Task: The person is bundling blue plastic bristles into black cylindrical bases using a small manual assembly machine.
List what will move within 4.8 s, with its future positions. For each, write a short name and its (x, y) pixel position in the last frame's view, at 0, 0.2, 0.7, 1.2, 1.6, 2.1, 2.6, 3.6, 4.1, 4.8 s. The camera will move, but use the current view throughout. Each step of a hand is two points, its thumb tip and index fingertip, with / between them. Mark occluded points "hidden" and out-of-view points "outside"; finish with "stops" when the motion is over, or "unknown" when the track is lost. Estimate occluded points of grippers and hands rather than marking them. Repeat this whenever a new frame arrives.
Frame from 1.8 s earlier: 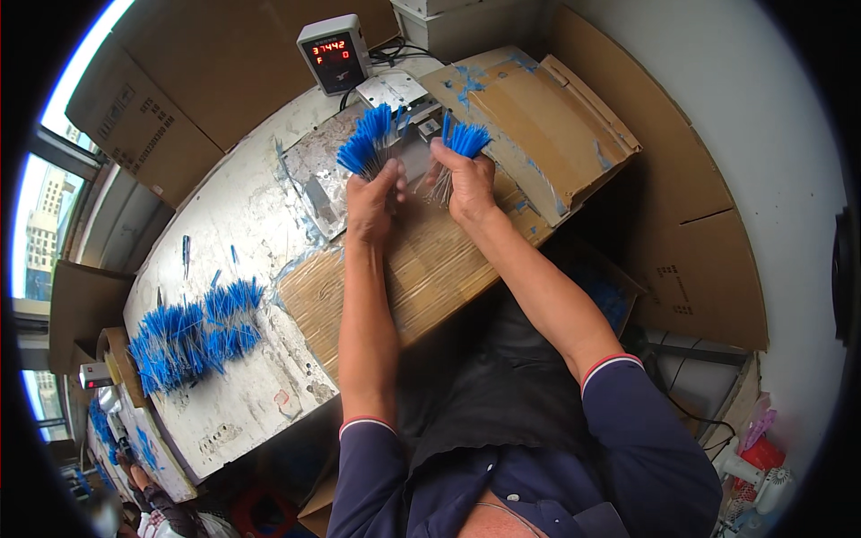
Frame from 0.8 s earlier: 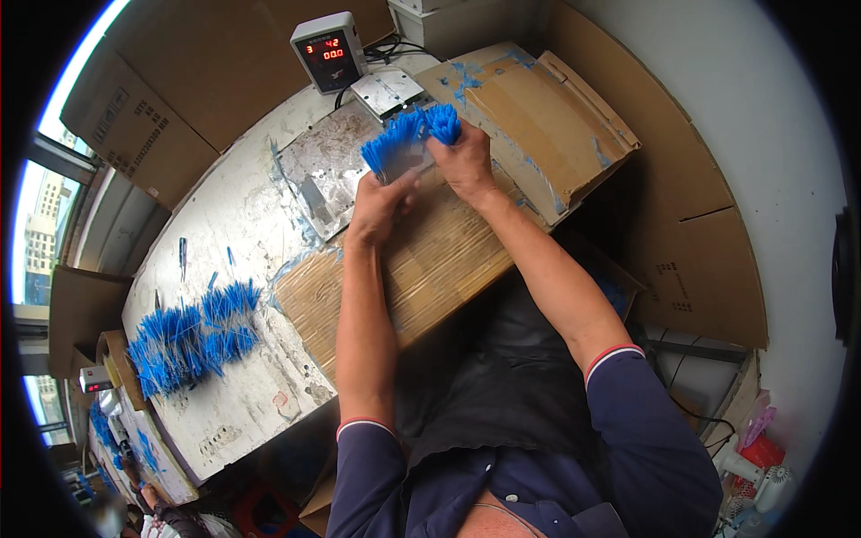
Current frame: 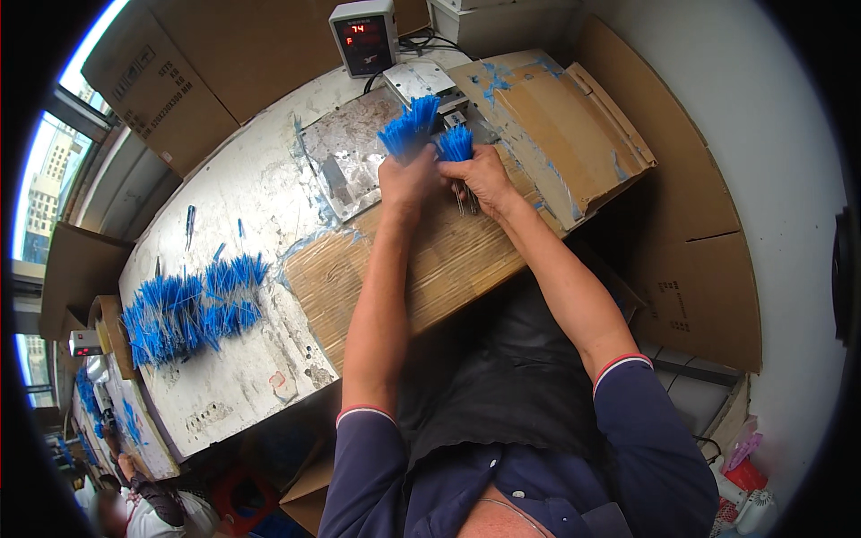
large bundle of blue-tipped wire bristles: (409, 136) (410, 136) (404, 134) (373, 134) (371, 135) (410, 133) (422, 133) (394, 133) (379, 132) (372, 134)
small bundle of blue-tipped wire bristles: (457, 155) (457, 158) (468, 157) (474, 135) (472, 129) (476, 135) (478, 141) (446, 152) (467, 143) (477, 122)
left hand: (432, 142)/(431, 152) (428, 143)/(425, 153) (425, 142)/(425, 154) (393, 137)/(397, 146) (391, 137)/(394, 143) (407, 149)/(402, 144) (412, 152)/(409, 146) (408, 139)/(410, 140) (399, 139)/(398, 139) (388, 138)/(379, 136)
right hand: (440, 165)/(442, 164) (439, 170)/(439, 166) (443, 165)/(448, 158) (451, 144)/(456, 149) (450, 139)/(456, 143) (455, 132)/(456, 138) (454, 144)/(462, 147) (426, 171)/(432, 159) (442, 157)/(450, 155) (455, 132)/(459, 133)

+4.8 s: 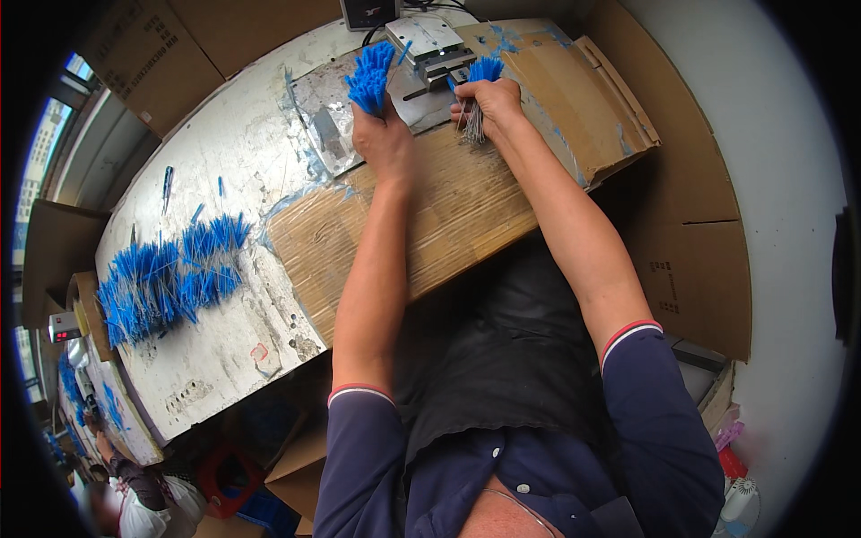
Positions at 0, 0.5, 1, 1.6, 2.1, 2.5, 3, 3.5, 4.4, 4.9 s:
large bundle of blue-tipped wire bristles: (370, 85) (424, 85) (432, 90) (410, 84) (399, 81) (393, 80) (384, 80) (420, 80) (376, 80) (421, 81)
small bundle of blue-tipped wire bristles: (482, 82) (485, 95) (483, 99) (460, 103) (481, 100) (478, 84) (475, 84) (486, 92) (473, 81) (478, 89)
left hand: (387, 90)/(378, 88) (418, 108)/(410, 94) (415, 107)/(411, 97) (417, 91)/(412, 87) (411, 92)/(406, 89) (408, 91)/(405, 90) (395, 92)/(386, 89) (411, 103)/(406, 94) (384, 92)/(377, 89) (413, 101)/(407, 93)
right hand: (457, 90)/(461, 91) (457, 95)/(464, 99) (455, 103)/(463, 103) (436, 118)/(442, 110) (451, 107)/(457, 103) (456, 92)/(462, 89) (454, 92)/(459, 90) (460, 103)/(467, 98) (452, 97)/(459, 97) (452, 91)/(454, 91)

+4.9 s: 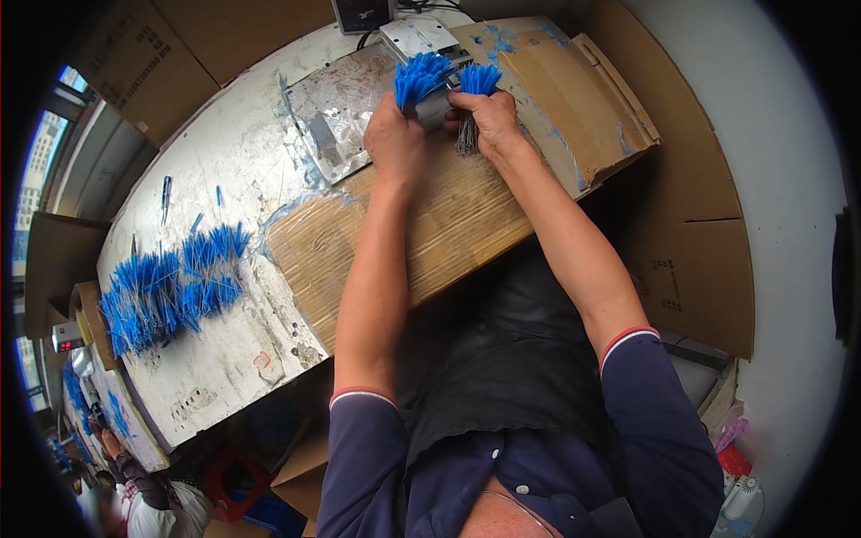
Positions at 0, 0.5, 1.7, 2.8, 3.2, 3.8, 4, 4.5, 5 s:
large bundle of blue-tipped wire bristles: (418, 85) (426, 87) (421, 84) (394, 82) (410, 82) (419, 85) (397, 80) (410, 81) (420, 85)
left hand: (411, 105)/(404, 97) (408, 112)/(408, 103) (410, 106)/(405, 100) (392, 97)/(387, 95) (409, 102)/(400, 91) (403, 108)/(401, 103) (393, 106)/(391, 101) (402, 102)/(397, 97) (406, 107)/(403, 104)

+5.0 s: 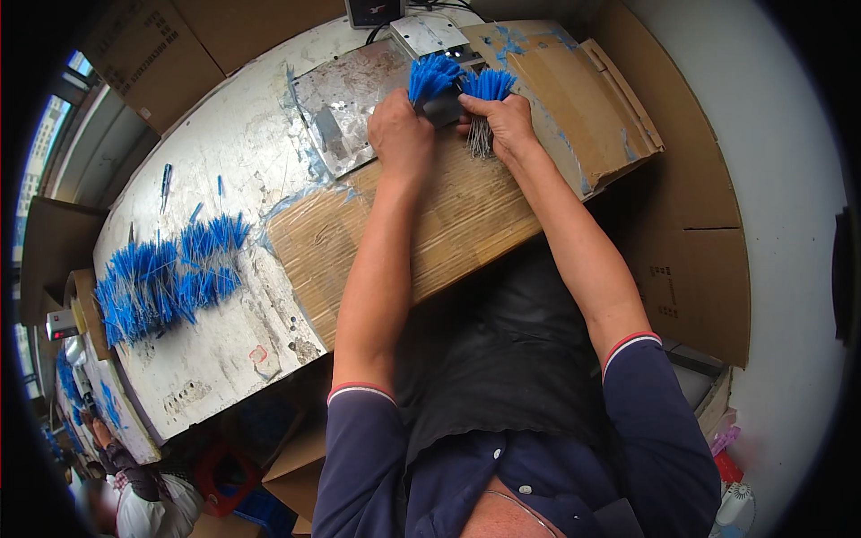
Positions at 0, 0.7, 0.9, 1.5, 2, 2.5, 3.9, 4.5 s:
large bundle of blue-tipped wire bristles: (429, 82) (415, 78) (410, 77) (432, 81) (420, 77) (403, 76) (428, 83) (435, 83)
small bundle of blue-tipped wire bristles: (487, 97) (483, 78) (485, 78) (486, 98) (490, 96) (472, 100) (483, 109) (465, 116)
right hand: (463, 99)/(467, 101) (456, 87)/(464, 93) (453, 86)/(462, 91) (462, 97)/(466, 98) (464, 98)/(467, 99) (450, 111)/(446, 109) (453, 103)/(462, 95) (435, 112)/(441, 105)

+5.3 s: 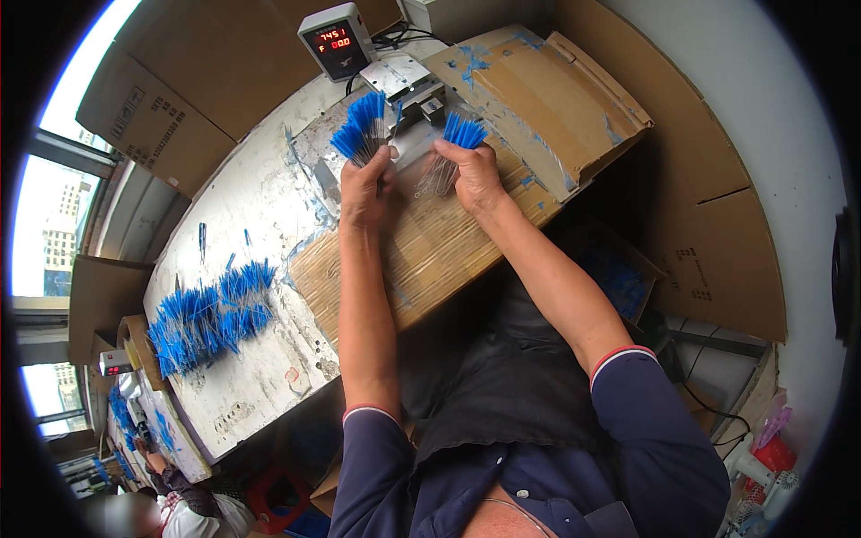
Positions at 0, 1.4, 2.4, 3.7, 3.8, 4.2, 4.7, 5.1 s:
large bundle of blue-tipped wire bristles: (362, 136) (364, 201) (348, 133) (362, 126) (338, 137) (373, 134) (398, 139) (387, 134)
small bundle of blue-tipped wire bristles: (460, 141) (468, 159) (457, 110) (451, 157) (462, 152) (456, 119) (453, 115) (452, 122)
left hand: (386, 147)/(389, 149) (392, 207)/(394, 207) (357, 139)/(353, 137) (384, 134)/(385, 134) (369, 135)/(371, 136) (392, 148)/(394, 140) (416, 158)/(419, 156) (413, 146)/(420, 148)
right hand: (438, 142)/(439, 140) (442, 162)/(447, 156) (433, 123)/(442, 121) (421, 149)/(423, 149) (433, 145)/(434, 145) (433, 115)/(437, 118) (432, 119)/(435, 120) (428, 123)/(435, 125)

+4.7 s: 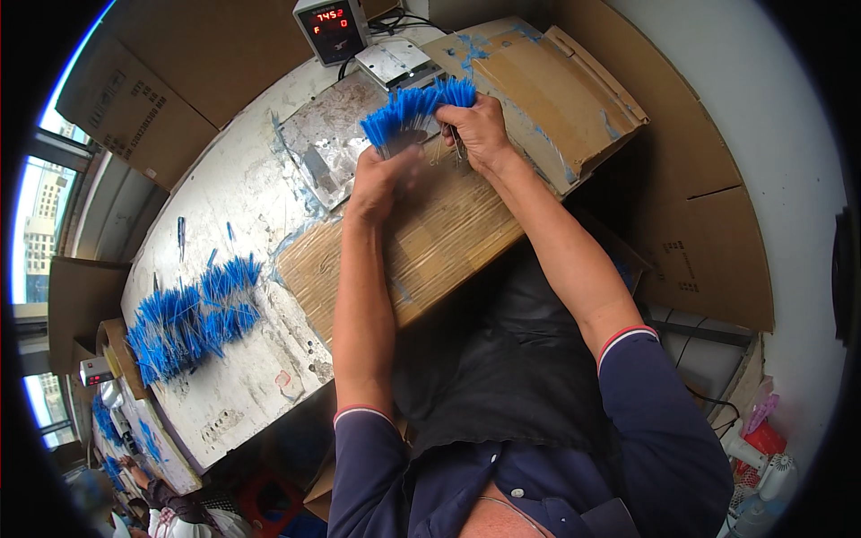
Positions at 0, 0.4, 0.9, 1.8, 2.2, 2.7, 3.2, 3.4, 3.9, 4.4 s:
large bundle of blue-tipped wire bristles: (397, 126) (384, 121) (389, 123) (350, 124) (352, 125) (396, 109) (400, 108) (379, 112) (360, 114) (395, 110)
left hand: (416, 146)/(417, 145) (412, 134)/(418, 137) (420, 137)/(419, 138) (374, 131)/(375, 131) (373, 132)/(371, 131) (395, 128)/(386, 114) (387, 131)/(388, 125) (375, 133)/(376, 129) (366, 132)/(358, 129) (389, 130)/(382, 119)
right hand: (434, 107)/(436, 108) (429, 110)/(435, 113) (422, 118)/(426, 112) (431, 120)/(441, 115) (433, 117)/(442, 110) stops

